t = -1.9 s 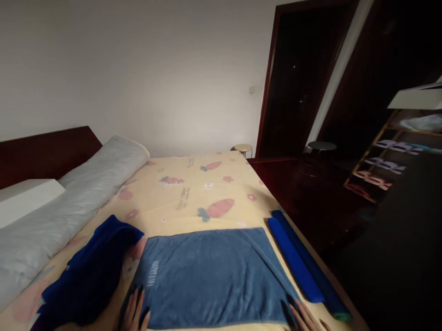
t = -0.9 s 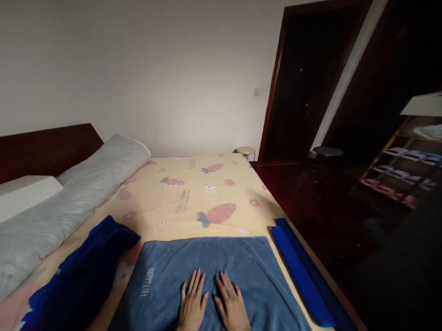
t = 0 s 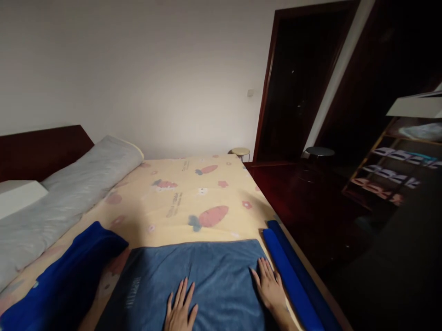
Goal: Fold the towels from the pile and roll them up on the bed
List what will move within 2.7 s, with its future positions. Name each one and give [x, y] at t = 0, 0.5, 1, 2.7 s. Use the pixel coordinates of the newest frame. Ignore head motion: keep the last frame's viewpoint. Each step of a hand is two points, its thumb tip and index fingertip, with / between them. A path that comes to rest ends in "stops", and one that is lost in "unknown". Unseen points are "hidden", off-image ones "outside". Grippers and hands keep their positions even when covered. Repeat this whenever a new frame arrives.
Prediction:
left hand: [191, 303]/[194, 283] [169, 279]/[170, 263] [143, 261]/[140, 253] [132, 309]/[127, 290]
right hand: [249, 272]/[255, 259] [245, 254]/[249, 243] [246, 257]/[251, 245] unknown

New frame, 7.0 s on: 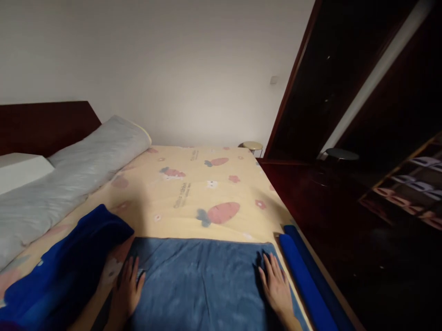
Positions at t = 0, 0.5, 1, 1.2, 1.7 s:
left hand: [143, 275]/[140, 259] [148, 249]/[144, 240] [181, 269]/[184, 253] [157, 274]/[157, 259] [179, 265]/[181, 250]
right hand: [260, 271]/[265, 257] [256, 254]/[264, 246] [226, 271]/[228, 257] [248, 275]/[253, 260] [222, 270]/[225, 255]

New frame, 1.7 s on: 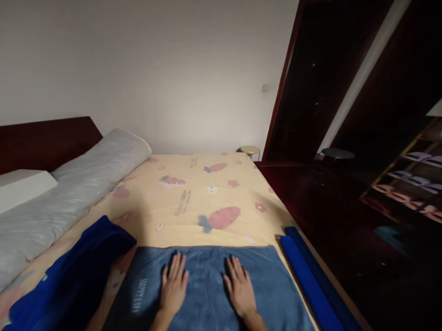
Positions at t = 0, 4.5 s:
gray-blue towel: [207, 292] [204, 303]
left hand: [182, 273]/[183, 257] [177, 224]/[175, 227]
right hand: [226, 277]/[228, 261] outside

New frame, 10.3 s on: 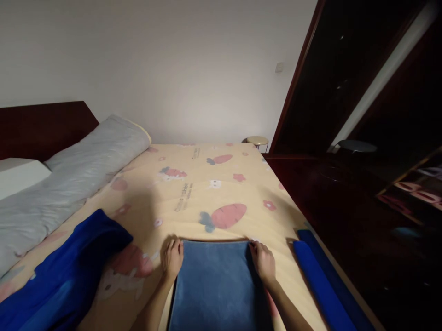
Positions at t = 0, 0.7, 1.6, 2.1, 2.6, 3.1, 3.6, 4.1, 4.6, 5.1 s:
gray-blue towel: [218, 289] [215, 286] [218, 309] [219, 319] [218, 314] [218, 317] [217, 300] [217, 304] [220, 301] [216, 305]
left hand: [180, 242]/[181, 244] [194, 260]/[195, 245] outside/[206, 325] outside outside unknown
right hand: [251, 244]/[250, 243] [232, 259]/[233, 243] outside/[230, 328] outside outside outside outside outside outside outside

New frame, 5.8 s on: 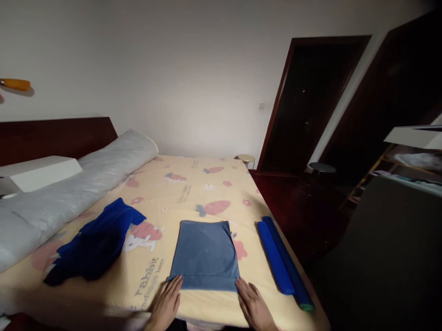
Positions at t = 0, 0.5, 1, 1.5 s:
left hand: [177, 294]/[185, 279] [164, 287]/[176, 282] unknown
right hand: [239, 298]/[232, 282] [241, 288]/[235, 287] [243, 285]/[238, 281] [192, 304]/[192, 283]

